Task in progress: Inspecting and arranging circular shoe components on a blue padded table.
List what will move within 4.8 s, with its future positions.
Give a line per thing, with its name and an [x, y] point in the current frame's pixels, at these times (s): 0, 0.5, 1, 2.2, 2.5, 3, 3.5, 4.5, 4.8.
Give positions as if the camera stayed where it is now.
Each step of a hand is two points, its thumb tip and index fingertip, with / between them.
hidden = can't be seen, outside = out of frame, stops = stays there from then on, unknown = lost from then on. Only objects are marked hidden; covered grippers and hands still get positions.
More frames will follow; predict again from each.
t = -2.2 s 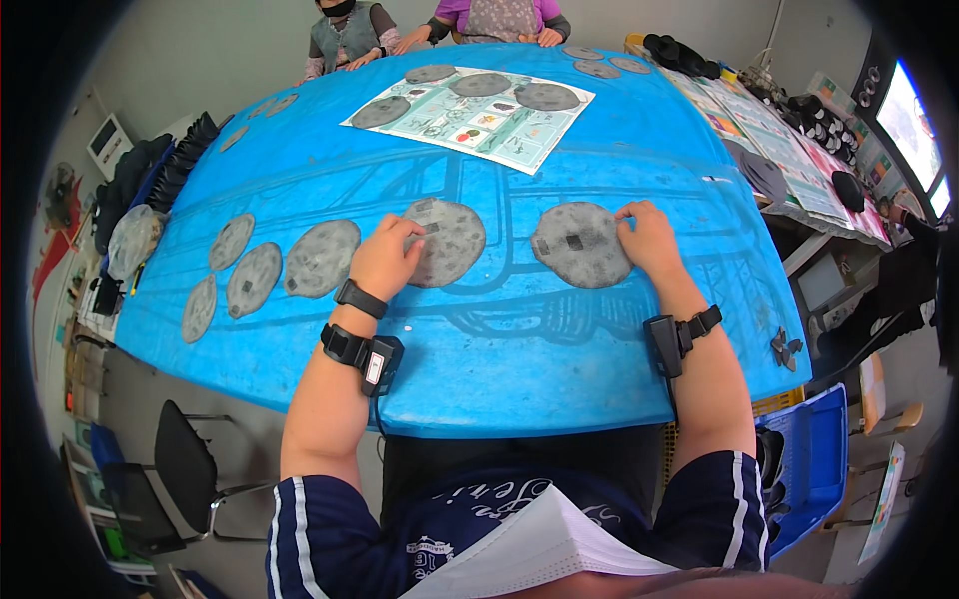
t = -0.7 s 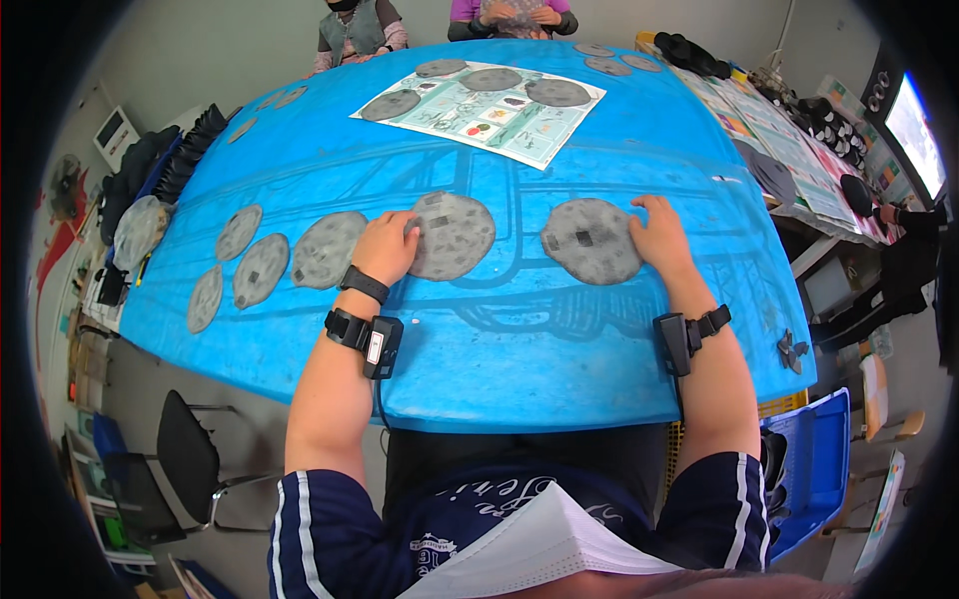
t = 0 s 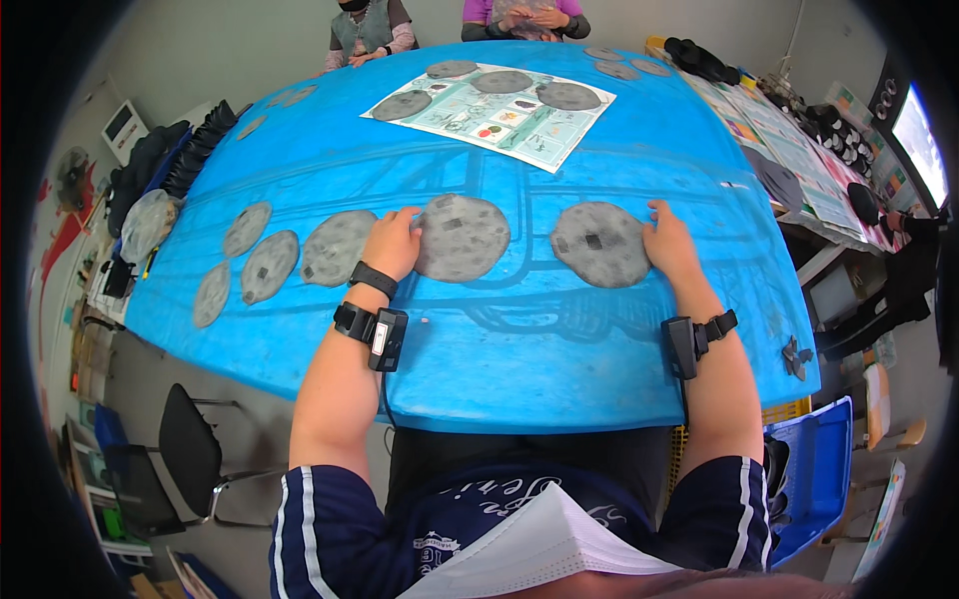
gray mottled fabric disc: [462, 238] [462, 238] [462, 238] [462, 238] [458, 239] [458, 237] [461, 242] [311, 160] [311, 199]
left hand: [415, 230]/[416, 211] [416, 221]/[413, 208] [414, 220]/[411, 208] [414, 220]/[410, 214] [413, 220]/[405, 227] [415, 212]/[413, 217] [431, 223]/[427, 226] [298, 201]/[287, 201] [281, 208]/[275, 218]
right hand: [648, 224]/[652, 205] [647, 227]/[649, 207] [646, 228]/[648, 209] [644, 228]/[645, 211] [642, 228]/[642, 211] [642, 220]/[639, 211] [640, 217]/[639, 220] stops

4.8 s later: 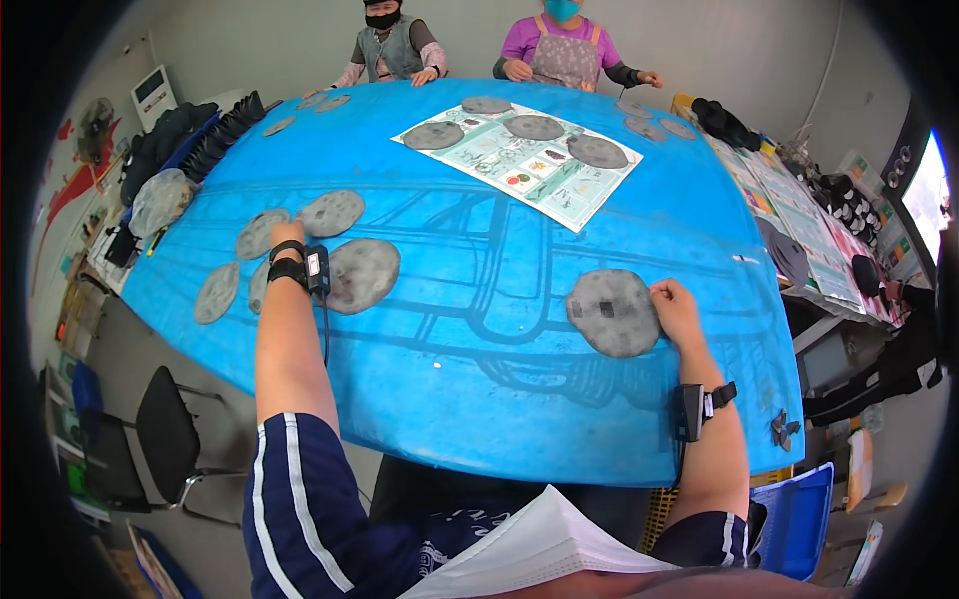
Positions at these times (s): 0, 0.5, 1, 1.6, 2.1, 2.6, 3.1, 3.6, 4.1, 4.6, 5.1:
gray fabric disc with dark square patch: [614, 313] [583, 316] [555, 391] [370, 356] [278, 364] stops
left hand: [299, 217]/[291, 225] [496, 319]/[506, 265] [527, 366]/[528, 355] [295, 306]/[305, 301] [248, 334]/[245, 331] [238, 328]/[235, 324] unknown
right hand: [653, 291]/[652, 292] [610, 312]/[607, 306] [579, 364]/[572, 360] [641, 283]/[605, 293] [635, 280]/[608, 292] [635, 279]/[608, 293] [623, 285]/[613, 293] [628, 293]/[623, 286] [641, 302]/[682, 248] [653, 288]/[697, 242] [712, 270]/[675, 307]

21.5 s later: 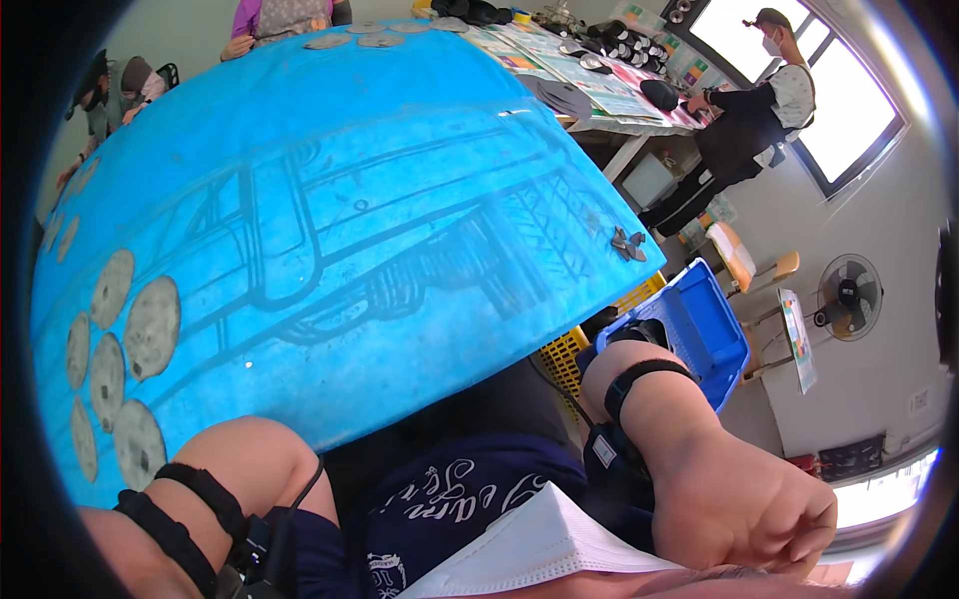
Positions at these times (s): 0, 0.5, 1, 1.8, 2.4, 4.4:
right hand: outside [736, 595]/outside [826, 501]/[844, 498] [845, 329]/[826, 338] [855, 338]/[910, 278] unknown

